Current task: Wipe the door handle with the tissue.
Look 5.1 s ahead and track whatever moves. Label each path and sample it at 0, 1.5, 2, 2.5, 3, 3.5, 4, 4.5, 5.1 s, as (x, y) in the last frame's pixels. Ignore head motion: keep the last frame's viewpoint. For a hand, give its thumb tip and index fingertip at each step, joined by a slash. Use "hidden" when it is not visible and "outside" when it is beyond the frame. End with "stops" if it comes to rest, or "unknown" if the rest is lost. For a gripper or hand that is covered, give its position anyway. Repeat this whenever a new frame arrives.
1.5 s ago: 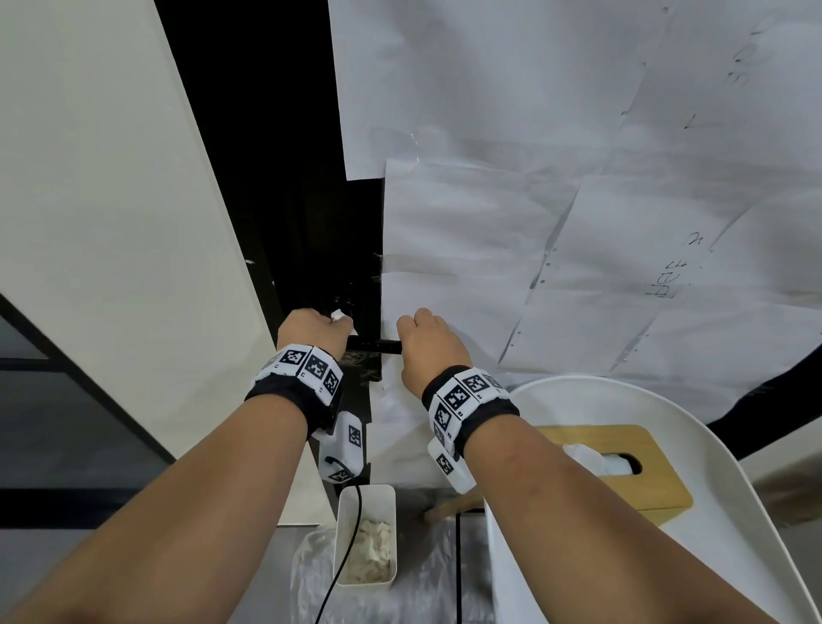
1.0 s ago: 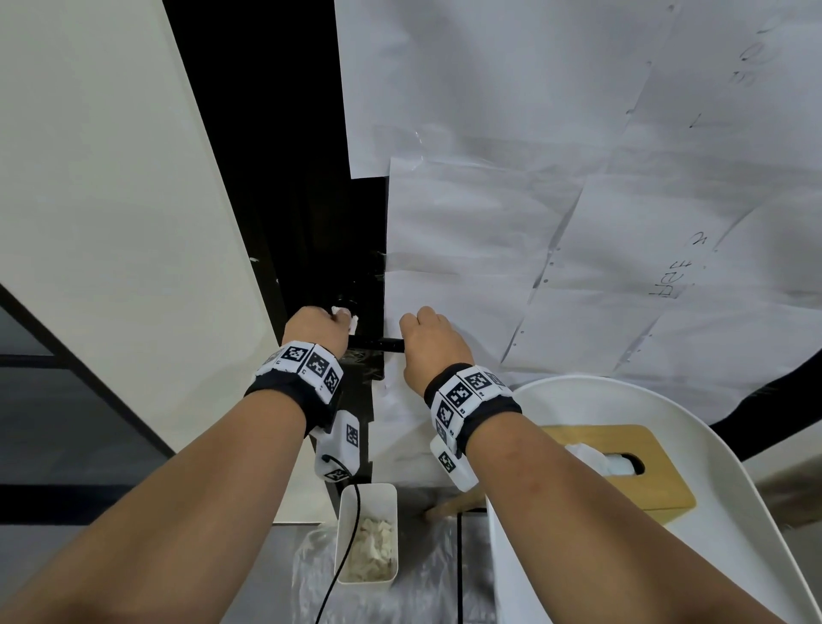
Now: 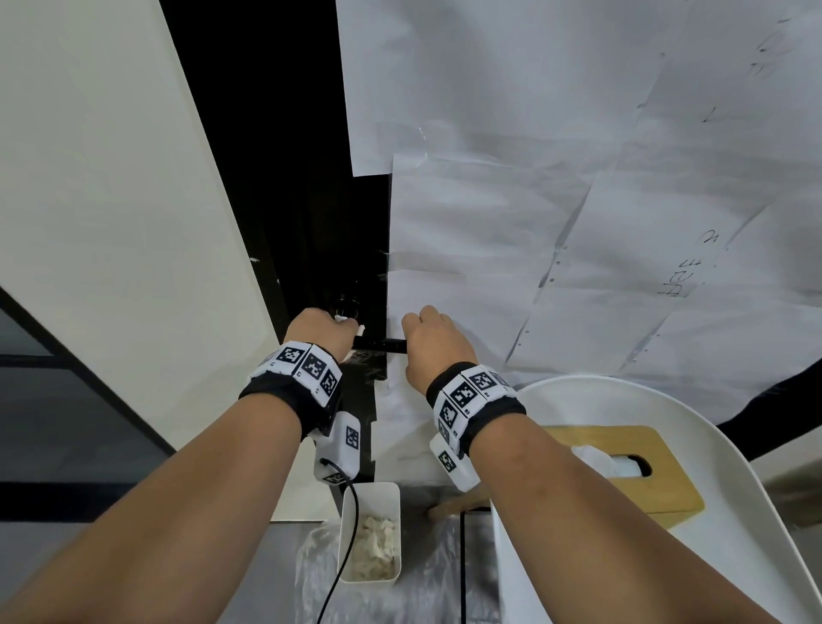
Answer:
small crumpled white tissue: (347, 323) (348, 318) (350, 346) (364, 345) (377, 341) (342, 322) (344, 350) (369, 332) (351, 337)
left hand: (348, 322)/(340, 344) (342, 319)/(340, 339) (331, 351)/(343, 334) (356, 348)/(352, 344) (355, 359)/(370, 340) (341, 325)/(346, 349) (337, 343)/(345, 363) (350, 336)/(362, 322) (321, 340)/(334, 313)
right hand: (424, 353)/(412, 334) (424, 351)/(411, 335) (429, 351)/(413, 336) (426, 351)/(411, 334) (428, 351)/(414, 335) (426, 351)/(412, 334) (429, 351)/(414, 335) (425, 349)/(415, 337) (353, 340)/(362, 332)

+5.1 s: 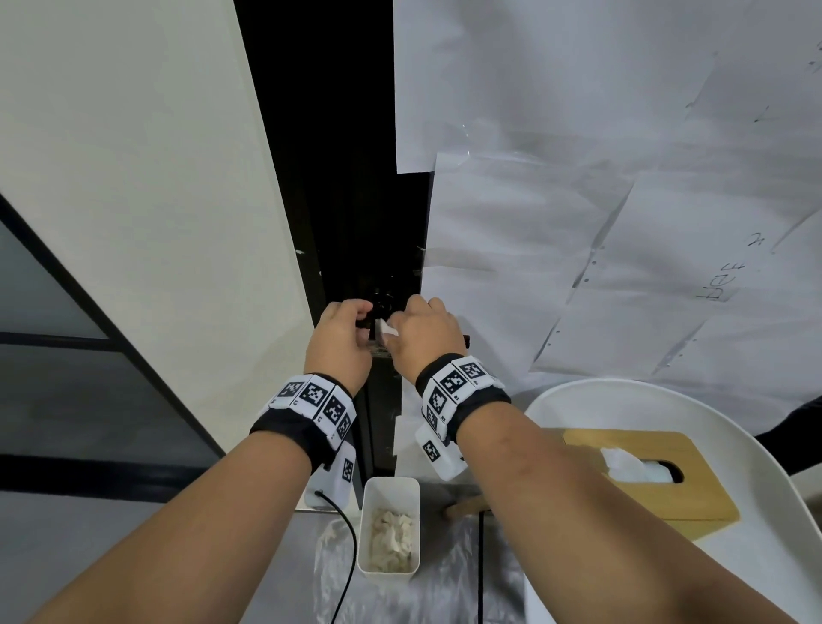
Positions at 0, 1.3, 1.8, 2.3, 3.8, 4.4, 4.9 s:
small crumpled white tissue: (385, 329) (429, 339) (387, 336) (390, 336) (463, 342) (448, 316) (398, 336)
left hand: (357, 332)/(369, 306) (382, 328)/(381, 311) stops
right hand: (387, 332)/(395, 325) (444, 342)/(437, 332) (393, 338)/(392, 334) (397, 335)/(391, 330) (466, 339)/(466, 335) (449, 323)/(451, 316) (428, 348)/(416, 347)

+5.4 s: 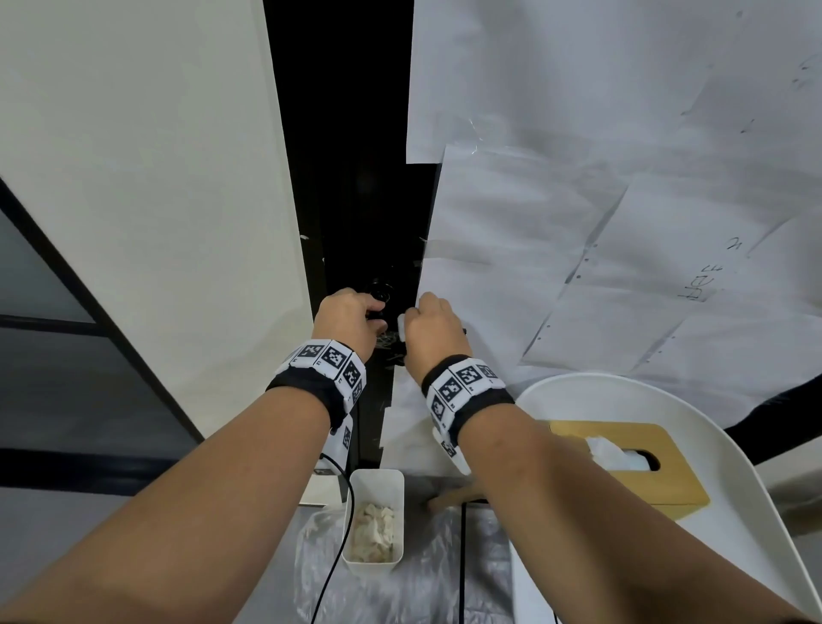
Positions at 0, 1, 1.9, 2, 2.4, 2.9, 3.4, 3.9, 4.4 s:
small crumpled white tissue: (401, 327) (465, 335) (404, 390) (404, 390) hidden hidden hidden hidden hidden
left hand: (382, 318)/(381, 300) (381, 319)/(379, 302) (415, 319)/(415, 319) (415, 319)/(417, 315) (414, 319)/(414, 313) (415, 321)/(415, 314) (416, 322)/(416, 313) (412, 331)/(414, 318) (398, 362)/(407, 319)
right hand: (426, 339)/(415, 328) (483, 345)/(474, 338) (458, 328)/(445, 327) (457, 328)/(446, 327) (457, 331)/(445, 328) (461, 335)/(445, 328) (460, 336)/(446, 328) (458, 345)/(446, 333) (455, 373)/(447, 325)

